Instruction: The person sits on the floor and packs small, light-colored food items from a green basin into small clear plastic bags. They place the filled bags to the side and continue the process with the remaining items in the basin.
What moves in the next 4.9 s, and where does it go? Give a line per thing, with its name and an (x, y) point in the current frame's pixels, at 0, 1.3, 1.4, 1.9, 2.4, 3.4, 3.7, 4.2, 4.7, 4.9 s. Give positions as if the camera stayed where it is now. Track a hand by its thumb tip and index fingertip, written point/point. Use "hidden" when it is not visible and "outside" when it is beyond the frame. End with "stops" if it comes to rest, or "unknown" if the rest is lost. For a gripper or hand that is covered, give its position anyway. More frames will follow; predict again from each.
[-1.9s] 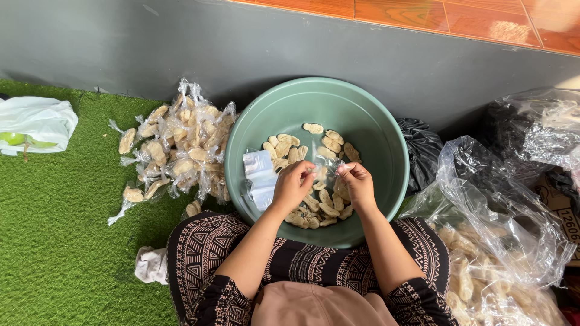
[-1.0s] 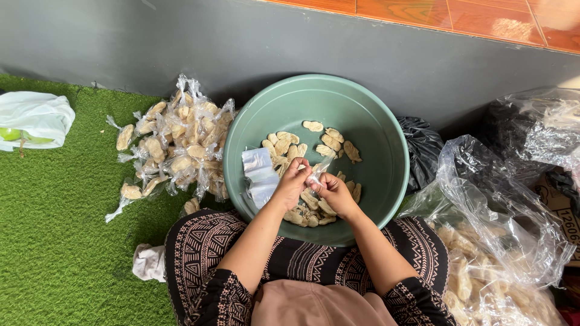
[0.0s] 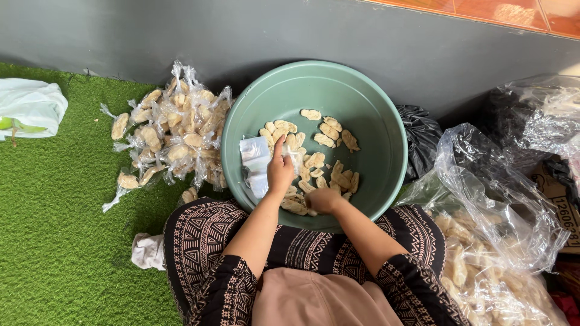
small clear plastic bag: (294, 160) (305, 165) (305, 163) (302, 162) (309, 169) (312, 180) (311, 181) (318, 168) (325, 180) (327, 173)
pale oval crackers: (311, 203) (300, 164) (300, 162) (298, 160) (307, 174) (312, 190) (310, 191) (312, 185) (319, 195) (319, 192)
left hand: (286, 159)/(283, 139) (294, 157)/(301, 156) (297, 156)/(300, 155) (306, 163)/(302, 153) (304, 162)/(310, 160) (308, 161)/(308, 165) (309, 160)/(312, 164) (315, 175)/(315, 160) (326, 185)/(328, 186) (323, 178)/(325, 184)
right hand: (311, 207)/(308, 206) (321, 175)/(321, 165) (321, 181)/(320, 171) (323, 165)/(322, 161) (321, 164)/(318, 161) (314, 174)/(313, 168) (315, 186)/(306, 177) (320, 167)/(317, 169) (334, 157)/(331, 155) (343, 149)/(351, 138)

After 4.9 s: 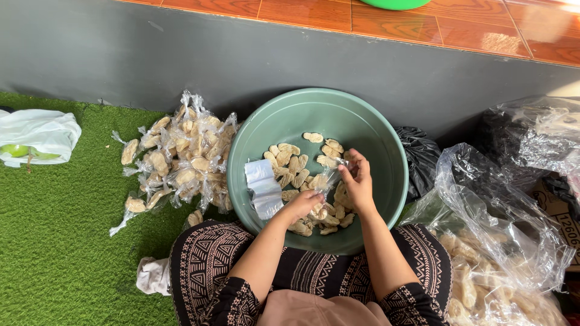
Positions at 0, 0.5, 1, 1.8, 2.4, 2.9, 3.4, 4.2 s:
small clear plastic bag: (325, 192) (328, 195) (322, 183) (285, 169) (314, 188) stops
pale oval crackers: (318, 211) (325, 213) (309, 193) (284, 161) (298, 183) (309, 201) hidden hidden
left hand: (322, 196)/(324, 202) (326, 206)/(325, 206) (313, 181)/(324, 193) (283, 173)/(278, 166) (311, 189)/(313, 175) (308, 183)/(303, 169) (307, 188)/(302, 175) (308, 186)/(306, 186)
right hand: (340, 168)/(347, 156) (338, 171)/(331, 174) (320, 178)/(316, 180) (298, 197)/(298, 194) (315, 180)/(315, 180) (309, 182)/(303, 183) (312, 185)/(310, 183) (310, 192)/(307, 175)

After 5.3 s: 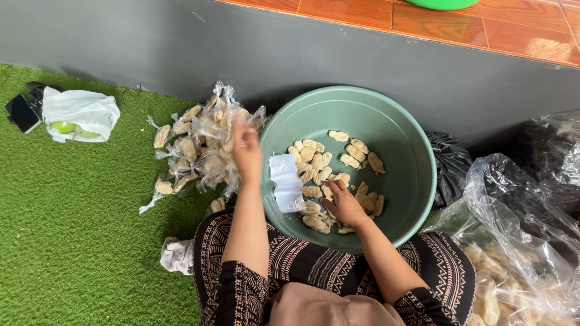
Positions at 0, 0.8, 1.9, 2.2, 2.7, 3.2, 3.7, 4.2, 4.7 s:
small clear plastic bag: (235, 120) (196, 221) stops
small clear plastic bag: hidden hidden (312, 145) (332, 166) (379, 157) (374, 165) (363, 166) (339, 179) (339, 185)
small clear plastic bag: hidden hidden (308, 143) (327, 162) (300, 156) (293, 146) (317, 141) stops
pale oval crackers: (240, 116) (199, 224) stops
left hand: (254, 130)/(250, 121) (285, 159)/(282, 158) (295, 147)/(295, 148) (319, 170)/(319, 172) (282, 156)/(284, 157) (284, 156)/(273, 158) (344, 190)/(346, 195) (330, 176)/(330, 180) (338, 178)/(336, 184)
right hand: (321, 202)/(321, 182) (350, 177)/(352, 168) (338, 178)/(331, 174) (336, 178)/(334, 176) (395, 160)/(395, 162) (389, 165)/(377, 172) (361, 172)/(348, 172) (353, 174)/(352, 171) (336, 190)/(340, 190)

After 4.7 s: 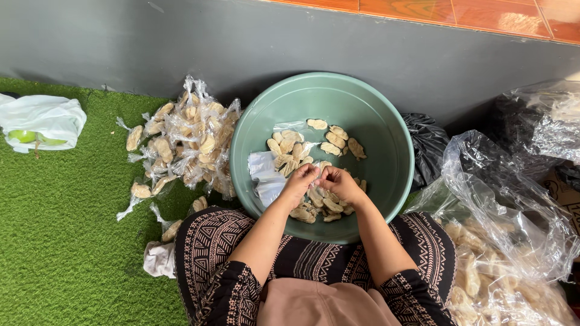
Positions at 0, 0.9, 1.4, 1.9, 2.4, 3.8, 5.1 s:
small clear plastic bag: (319, 177) (323, 169) (311, 169) (312, 172) (312, 169) (309, 169) (309, 178)
left hand: (318, 169)/(317, 176) (321, 177)/(316, 167) (302, 163)/(308, 164) (303, 167)/(308, 165) (301, 167)/(306, 164) (299, 167)/(303, 162) (299, 169)/(300, 163)
right hand: (317, 181)/(321, 181) (333, 168)/(338, 165) (346, 184)/(350, 170) (336, 193)/(340, 186) (345, 218)/(351, 208) (359, 178)/(357, 174) (321, 197)/(321, 194)

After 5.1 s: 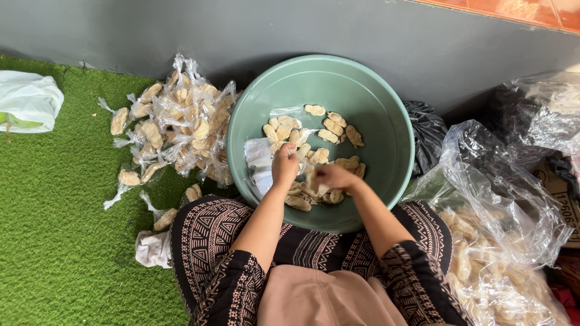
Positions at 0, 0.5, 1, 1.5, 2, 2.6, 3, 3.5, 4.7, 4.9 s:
small clear plastic bag: (304, 163) (314, 175) (314, 169) (310, 174) (293, 154) (298, 152) (310, 158) (320, 163) (336, 175) (333, 169)
pale oval cracker: (313, 177) (319, 157) (317, 154) hidden hidden hidden hidden hidden hidden hidden
pale oval cracker: hidden hidden hidden hidden hidden (340, 163) (329, 153) (323, 159) (323, 193) (322, 189)
left hand: (294, 153)/(295, 147) (317, 162)/(313, 161) (314, 160)/(309, 157) (314, 174)/(313, 158) (286, 147)/(286, 136) (286, 147)/(292, 138) (301, 152)/(307, 149) (315, 155)/(317, 152) (332, 189)/(331, 188) (334, 180)/(334, 184)
right hand: (315, 183)/(315, 179) (321, 161)/(318, 154) (318, 157)/(321, 154) (345, 152)/(343, 151) (331, 152)/(332, 147) (342, 168)/(342, 164) (334, 155)/(334, 149) (316, 162)/(327, 154) (348, 150)/(348, 150) (351, 147)/(360, 132)

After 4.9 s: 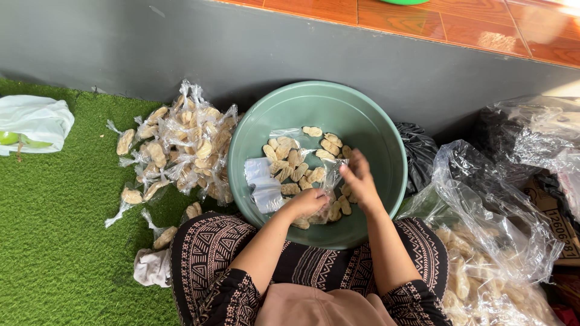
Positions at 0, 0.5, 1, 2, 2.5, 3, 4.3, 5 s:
small clear plastic bag: (328, 188) (338, 186) (295, 162) (322, 193) (320, 193) (319, 187) (314, 192) (245, 120)
pale oval cracker: (317, 208) (333, 191) (291, 151) (323, 207) (322, 202) (320, 206) hidden (250, 117)
left hand: (330, 199)/(329, 203) (330, 200)/(322, 181) (298, 164)/(305, 166) (319, 182)/(318, 174) (316, 182)/(313, 167) (315, 183)/(312, 167) (313, 184)/(312, 183) (234, 130)/(236, 129)
right hand: (345, 167)/(353, 153) (346, 167)/(350, 165) (306, 190)/(304, 191) (322, 180)/(322, 181) (322, 180)/(315, 180) (321, 182)/(322, 178) (314, 194)/(312, 180) (309, 185)/(316, 165)

